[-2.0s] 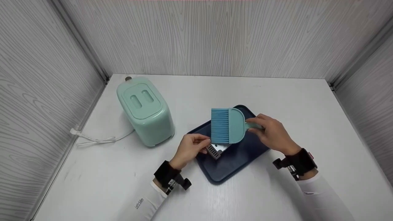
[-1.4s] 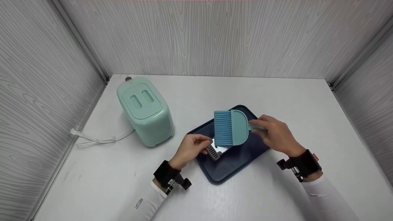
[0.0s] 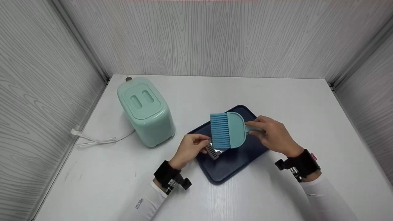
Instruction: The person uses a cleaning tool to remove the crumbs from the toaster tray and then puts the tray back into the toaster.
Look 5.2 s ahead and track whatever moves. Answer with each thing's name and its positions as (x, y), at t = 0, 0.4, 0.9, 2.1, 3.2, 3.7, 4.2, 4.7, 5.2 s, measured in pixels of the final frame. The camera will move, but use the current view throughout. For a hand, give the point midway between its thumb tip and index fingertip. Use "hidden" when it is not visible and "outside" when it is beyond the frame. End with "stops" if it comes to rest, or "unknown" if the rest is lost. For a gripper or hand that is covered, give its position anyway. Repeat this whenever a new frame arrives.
teal hand brush: (232, 130) (234, 133) (238, 133) (244, 128) (234, 133) (237, 134) (240, 133) (243, 132) (245, 131)
metal toaster crumb tray: (217, 151) (214, 149) (215, 146) (219, 144) (213, 149) (215, 146) (217, 146) (218, 145) (221, 143)
right hand: (246, 127) (248, 130) (252, 129) (259, 125) (248, 129) (252, 130) (255, 129) (257, 129) (259, 127)

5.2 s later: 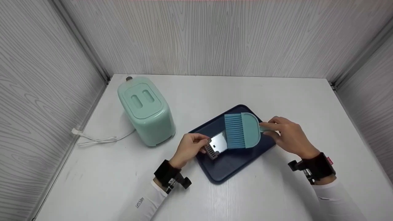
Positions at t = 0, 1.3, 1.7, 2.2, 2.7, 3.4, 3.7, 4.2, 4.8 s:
teal hand brush: (246, 130) (232, 126) (235, 126) (241, 124) (243, 122) (232, 126) (233, 127) (236, 127) (241, 127)
right hand: (260, 127) (245, 123) (248, 123) (254, 121) (258, 120) (245, 120) (245, 120) (248, 121) (254, 120)

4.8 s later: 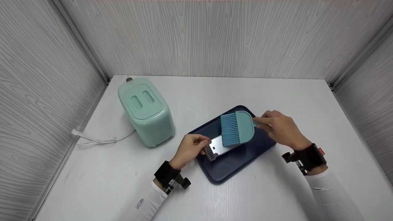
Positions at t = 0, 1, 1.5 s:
teal hand brush: (241, 127) (248, 124) (243, 116)
right hand: (254, 121) (261, 119) (258, 112)

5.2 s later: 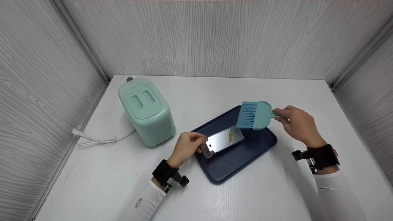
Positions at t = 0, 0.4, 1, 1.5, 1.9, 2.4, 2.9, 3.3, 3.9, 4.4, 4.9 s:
teal hand brush: (258, 115) (247, 121) (232, 131) (235, 133) (239, 131) (243, 129) (247, 128) (249, 126) (254, 125) (251, 118) (244, 120)
metal toaster crumb tray: (222, 141) (222, 141) (209, 146) (211, 145) (214, 143) (218, 142) (220, 141) stops
right hand: (271, 113) (261, 118) (246, 128) (250, 128) (253, 126) (257, 125) (261, 124) (264, 123) (267, 121) (265, 116) (256, 117)

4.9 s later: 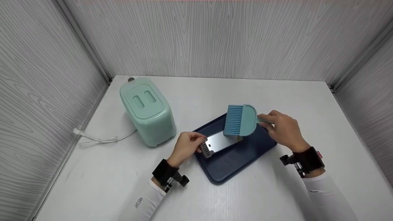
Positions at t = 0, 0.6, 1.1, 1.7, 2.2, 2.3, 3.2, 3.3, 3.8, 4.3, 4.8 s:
teal hand brush: (244, 120) (248, 122) (254, 122) (257, 125) (259, 123) (259, 122) (251, 114) (251, 114) (252, 116) (254, 120) (257, 124)
right hand: (257, 118) (260, 120) (266, 121) (269, 123) (272, 122) (271, 121) (262, 113) (262, 113) (263, 115) (265, 120) (269, 123)

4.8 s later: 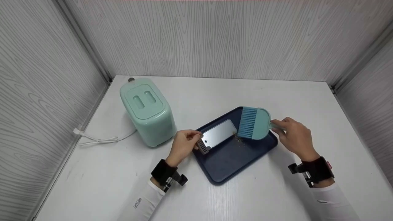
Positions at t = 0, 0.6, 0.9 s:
teal hand brush: (257, 124) (255, 121) (247, 121)
right hand: (269, 123) (268, 121) (261, 120)

